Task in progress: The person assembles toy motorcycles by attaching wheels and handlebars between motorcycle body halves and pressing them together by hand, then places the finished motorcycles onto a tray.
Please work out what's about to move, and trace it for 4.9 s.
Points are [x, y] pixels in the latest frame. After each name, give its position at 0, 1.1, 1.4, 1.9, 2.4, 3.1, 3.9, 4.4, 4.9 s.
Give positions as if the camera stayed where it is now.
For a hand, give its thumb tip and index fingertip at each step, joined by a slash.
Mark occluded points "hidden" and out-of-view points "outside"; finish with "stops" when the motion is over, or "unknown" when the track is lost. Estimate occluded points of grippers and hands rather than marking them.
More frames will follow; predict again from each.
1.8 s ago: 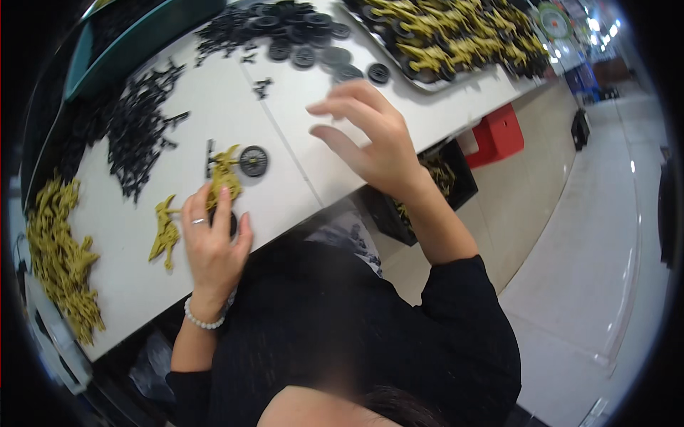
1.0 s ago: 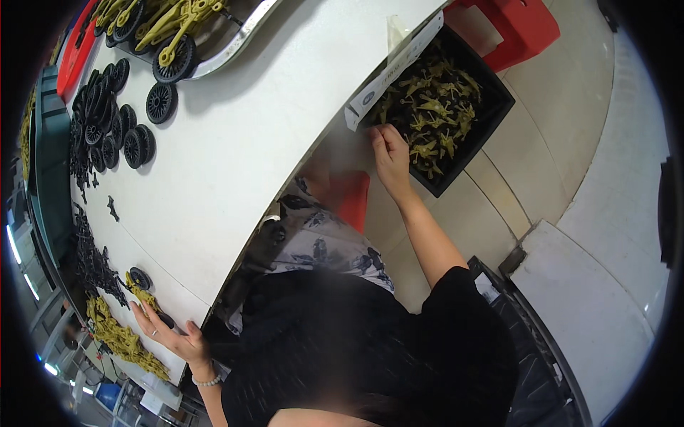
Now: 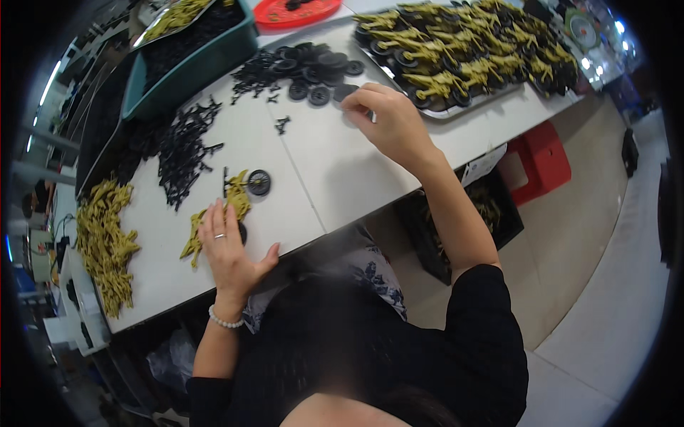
yellow motorcycle body half: [196, 237] [196, 237] [196, 237] [196, 237] [196, 237] [196, 237] [196, 237] [192, 239] [197, 209]
small black plastic kickstand piece: hidden [316, 137] [316, 133] [268, 196] [259, 202] [254, 213] [247, 229] stops
left hand: [274, 242]/[228, 207] [270, 227]/[238, 204] [271, 228]/[240, 204] [275, 233]/[244, 204] [278, 235]/[247, 205] [281, 237]/[251, 206] [215, 247]/[189, 212] [190, 253]/[179, 250] [194, 222]/[189, 214]
right hand: [351, 114]/[349, 104] [332, 129]/[321, 125] [323, 139]/[315, 128] [279, 197]/[276, 190] [278, 194]/[269, 189] [275, 203]/[267, 200] [346, 138]/[342, 117] [313, 200]/[307, 181] [312, 203]/[309, 202]

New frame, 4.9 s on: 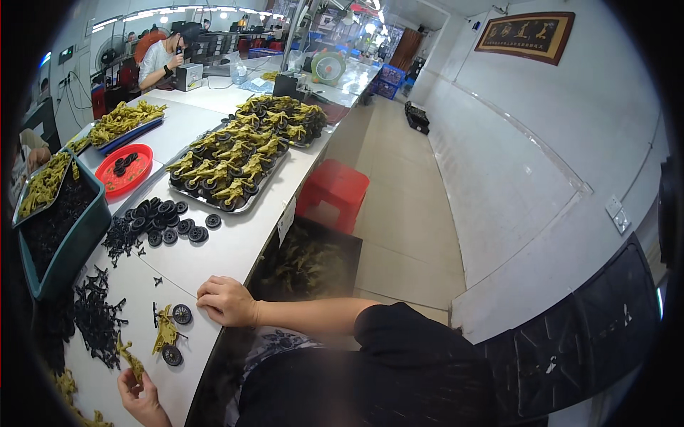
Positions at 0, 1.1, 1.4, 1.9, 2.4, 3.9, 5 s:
yellow motorcycle body half: [133, 362] [169, 334] [170, 334] [171, 332] [171, 330] [185, 336] [170, 330]
left hand: [137, 374]/[129, 370] [179, 342]/[162, 334] [177, 343]/[161, 333] [180, 339]/[164, 334] [182, 340]/[163, 337] [190, 343]/[183, 336] [173, 342]/[172, 331]
right hand: [208, 308]/[206, 307] [201, 300]/[194, 299] [202, 300]/[194, 299] [202, 300]/[195, 299] [167, 304]/[172, 294] [190, 319]/[184, 316] [183, 327]/[180, 329]

